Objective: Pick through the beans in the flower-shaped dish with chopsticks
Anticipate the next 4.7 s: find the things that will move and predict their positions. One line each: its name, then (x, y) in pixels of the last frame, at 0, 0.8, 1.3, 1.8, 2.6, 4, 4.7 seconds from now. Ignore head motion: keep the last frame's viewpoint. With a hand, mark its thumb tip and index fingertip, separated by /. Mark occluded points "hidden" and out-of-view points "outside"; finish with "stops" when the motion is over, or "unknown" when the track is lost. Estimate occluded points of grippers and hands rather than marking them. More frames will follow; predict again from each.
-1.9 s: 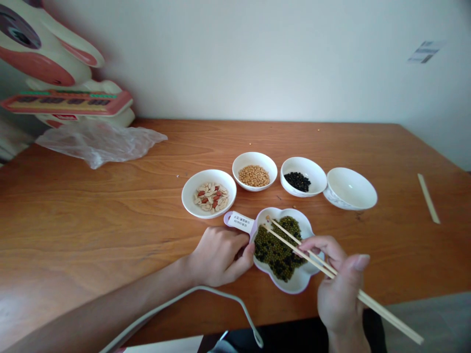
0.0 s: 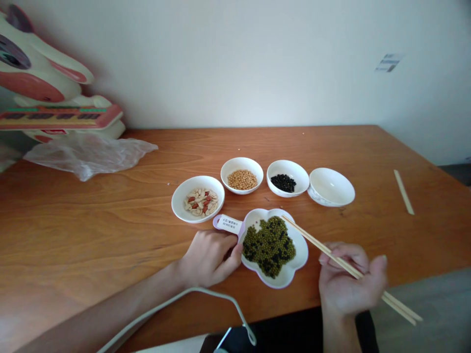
pair of wooden chopsticks: (346, 266) (342, 255) (338, 247) (335, 246) (336, 250) (339, 248) (344, 267)
right hand: (390, 263)/(336, 258) (372, 244)/(336, 249) (357, 234)/(340, 244) (348, 233)/(335, 243) (354, 237)/(335, 247) (358, 236)/(335, 246) (363, 252)/(339, 265)

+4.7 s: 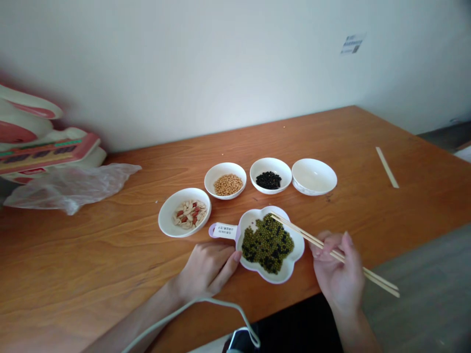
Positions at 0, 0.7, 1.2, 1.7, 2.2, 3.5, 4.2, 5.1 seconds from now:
pair of wooden chopsticks: (331, 252) (321, 257) (325, 261) (331, 258) (330, 257) (336, 231) (336, 261) (326, 271)
right hand: (346, 235)/(327, 251) (332, 241)/(311, 252) (333, 246)/(308, 250) (340, 245)/(308, 243) (345, 242)/(306, 247) (366, 219)/(315, 220) (371, 256)/(309, 256) (337, 258)/(301, 256)

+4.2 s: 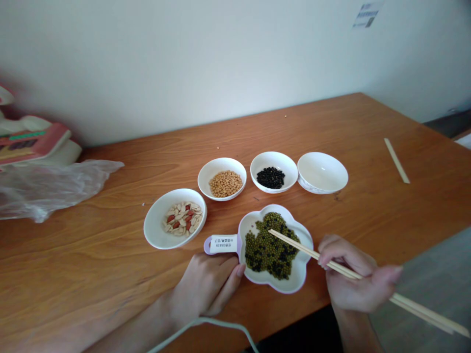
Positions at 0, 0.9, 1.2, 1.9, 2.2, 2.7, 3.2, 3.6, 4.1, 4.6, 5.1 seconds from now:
pair of wooden chopsticks: (357, 277) (345, 287) (345, 288) (345, 286) (356, 268) (335, 232) (338, 187) (324, 180) (334, 192) (324, 256) (323, 248)
white bowl of black beans: (274, 173) (274, 173) (274, 173) (274, 173) (274, 173) (274, 173) (274, 172) (272, 177) (272, 181) stops
left hand: (239, 268)/(234, 283) (240, 269)/(233, 283) (240, 268)/(232, 283) (239, 268)/(233, 283) (239, 269)/(233, 283) (240, 268)/(235, 282) (241, 268)/(237, 281) (242, 269)/(238, 281) (243, 269)/(237, 282) (243, 272)/(235, 284) (231, 272)/(233, 255)
right hand: (404, 274)/(322, 267) (358, 272)/(313, 266) (354, 269)/(313, 267) (357, 269)/(315, 264) (407, 273)/(331, 254) (349, 218)/(315, 217) (320, 161)/(296, 191) (305, 155)/(290, 192) (320, 165)/(296, 200) (354, 237)/(310, 253) (347, 225)/(306, 248)

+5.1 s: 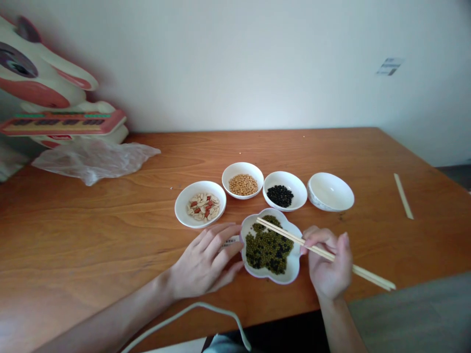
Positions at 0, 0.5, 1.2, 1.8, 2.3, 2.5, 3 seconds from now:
pair of wooden chopsticks: (322, 253) (332, 270) (328, 269) (326, 270) (332, 278) (333, 277) (328, 270)
flower-shaped dish of green beans: (272, 246) (263, 251) (259, 241) stops
left hand: (239, 259)/(244, 244) (232, 251)/(226, 258) (230, 238)/(221, 252) (233, 250)/(225, 263) stops
right hand: (347, 237)/(308, 250) (353, 255)/(316, 261) (341, 252)/(310, 261) (342, 255)/(305, 258) (366, 268)/(312, 273) (363, 264)/(313, 273) (351, 248)/(311, 276)

